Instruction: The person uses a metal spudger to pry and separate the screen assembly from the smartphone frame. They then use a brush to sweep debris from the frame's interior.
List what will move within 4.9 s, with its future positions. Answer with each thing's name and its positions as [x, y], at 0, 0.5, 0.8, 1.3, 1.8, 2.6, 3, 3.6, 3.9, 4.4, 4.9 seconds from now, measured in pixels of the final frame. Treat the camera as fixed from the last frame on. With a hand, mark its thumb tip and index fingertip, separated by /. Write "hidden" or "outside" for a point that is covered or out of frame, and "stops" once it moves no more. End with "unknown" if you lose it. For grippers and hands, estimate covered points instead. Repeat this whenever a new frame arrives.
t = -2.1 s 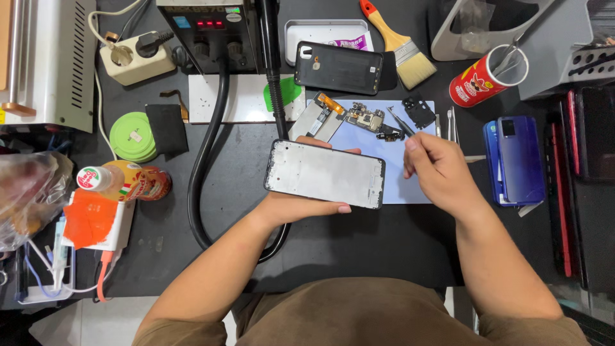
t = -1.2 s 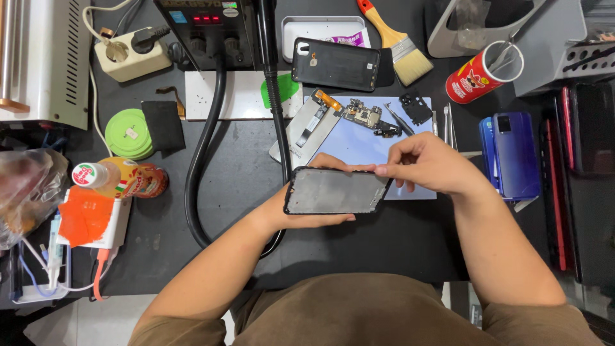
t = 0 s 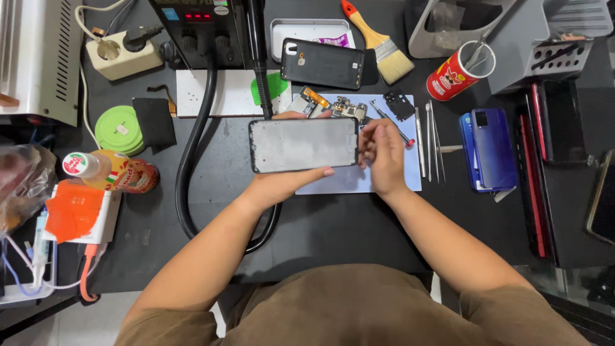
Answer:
black and silver smartphone frame: [304, 144] [307, 142] [306, 144] [307, 145] [302, 145] [310, 164] [319, 169] [327, 177] stops
left hand: [329, 172]/[306, 117] [329, 174]/[305, 116] [329, 176]/[305, 119] [331, 177]/[308, 118] [328, 171]/[302, 119] [331, 172]/[312, 141] [334, 177]/[327, 151] [336, 180]/[340, 164] [340, 181]/[342, 165] stops
right hand: [381, 128]/[366, 132] [378, 145]/[355, 139] [370, 148]/[351, 143] [372, 145]/[351, 143] [361, 154]/[350, 153] [344, 166]/[337, 159] [349, 173]/[344, 169] [356, 173]/[349, 174] [356, 176]/[347, 174] [357, 177]/[346, 175] [350, 182]/[347, 179]

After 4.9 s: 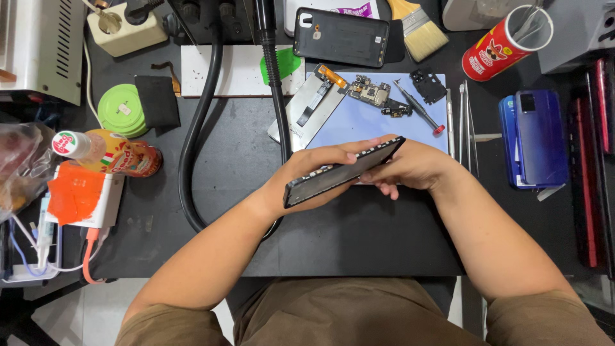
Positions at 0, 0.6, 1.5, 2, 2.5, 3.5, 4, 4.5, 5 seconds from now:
black and silver smartphone frame: [342, 173] [339, 170] [337, 166] [356, 125] [355, 176] [347, 175] stops
left hand: [354, 182]/[352, 160] [352, 179]/[347, 153] [352, 175]/[345, 146] [347, 214]/[330, 107] [352, 181]/[360, 160] [362, 202]/[354, 143] [365, 201]/[355, 147] [366, 198]/[351, 143] [366, 203]/[354, 145]
right hand: [366, 178]/[363, 174] [373, 174]/[367, 174] [365, 171]/[360, 176] [400, 112]/[387, 119] [366, 134]/[361, 141] [348, 139]/[360, 150] stops

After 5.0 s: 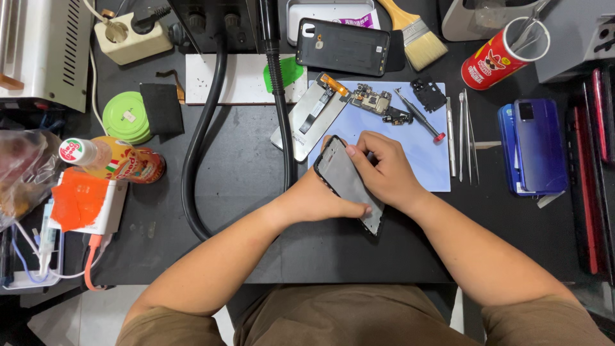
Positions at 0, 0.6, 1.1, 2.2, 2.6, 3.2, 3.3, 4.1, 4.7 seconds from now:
left hand: [366, 210]/[354, 154] [365, 217]/[358, 161] [365, 220]/[358, 165] [366, 217]/[362, 166] [365, 218]/[360, 165] [363, 215]/[358, 164] [362, 213]/[352, 160] [366, 214]/[345, 150] [357, 196]/[328, 138]
right hand: [350, 149]/[363, 160] [347, 148]/[365, 162] [348, 150]/[365, 165] [350, 152]/[365, 167] [350, 152]/[365, 166] [351, 153]/[362, 164] [351, 155]/[355, 161] [351, 160]/[353, 153] [455, 222]/[435, 213]

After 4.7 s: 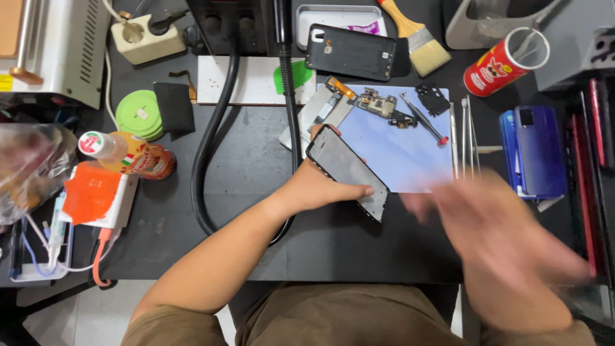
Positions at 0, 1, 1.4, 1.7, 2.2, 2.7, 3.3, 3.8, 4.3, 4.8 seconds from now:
black and silver smartphone frame: [348, 172] [356, 177] [351, 174] [358, 167] [375, 158] [382, 165] stops
metal tweezers: [473, 139] [473, 139] [473, 139] [473, 139] [473, 139] [473, 139] [483, 132] [571, 115] [447, 125] [434, 159]
left hand: [366, 190]/[339, 134] [373, 194]/[355, 146] [374, 188]/[345, 137] [373, 178]/[345, 140] [367, 173]/[376, 137] [361, 176]/[376, 160] [357, 180]/[374, 162] [358, 181]/[373, 163] stops
right hand: [463, 207]/[445, 199] [433, 259]/[459, 217] [402, 251]/[437, 198] [367, 188]/[385, 160] [393, 181]/[392, 166] [480, 140]/[493, 140] [499, 152]/[502, 152] [603, 128]/[614, 122] [451, 123]/[450, 107] [411, 165]/[394, 147]

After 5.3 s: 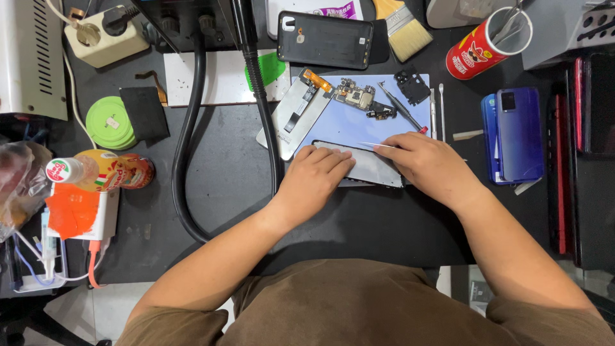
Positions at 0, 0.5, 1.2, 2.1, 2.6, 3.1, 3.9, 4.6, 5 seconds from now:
metal tweezers: [404, 150] [402, 151] [400, 150] [375, 149] [369, 147] [377, 148] [362, 149] [365, 146] [356, 148]
right hand: [393, 161]/[376, 147] [402, 165]/[381, 152] [395, 162]/[371, 150] [371, 163]/[352, 149] [371, 162]/[352, 148] [370, 160]/[349, 148] [362, 163]/[345, 148] [359, 159]/[343, 148] [351, 161]/[336, 147]

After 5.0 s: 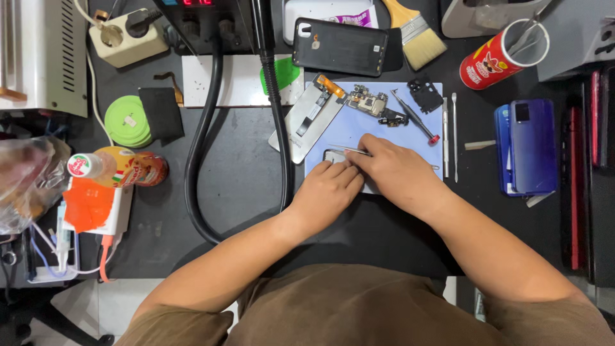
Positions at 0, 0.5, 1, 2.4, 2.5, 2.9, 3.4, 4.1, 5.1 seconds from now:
metal tweezers: [370, 155] [374, 154] [388, 152] [380, 154] [382, 154] [389, 150] [398, 153] [375, 137] [378, 134]
right hand: [365, 168]/[350, 153] [371, 168]/[355, 153] [376, 167]/[358, 153] [377, 166]/[363, 154] [379, 167]/[361, 153] [380, 162]/[365, 154] [378, 162]/[367, 154] [349, 150]/[364, 123] [353, 149]/[363, 131]

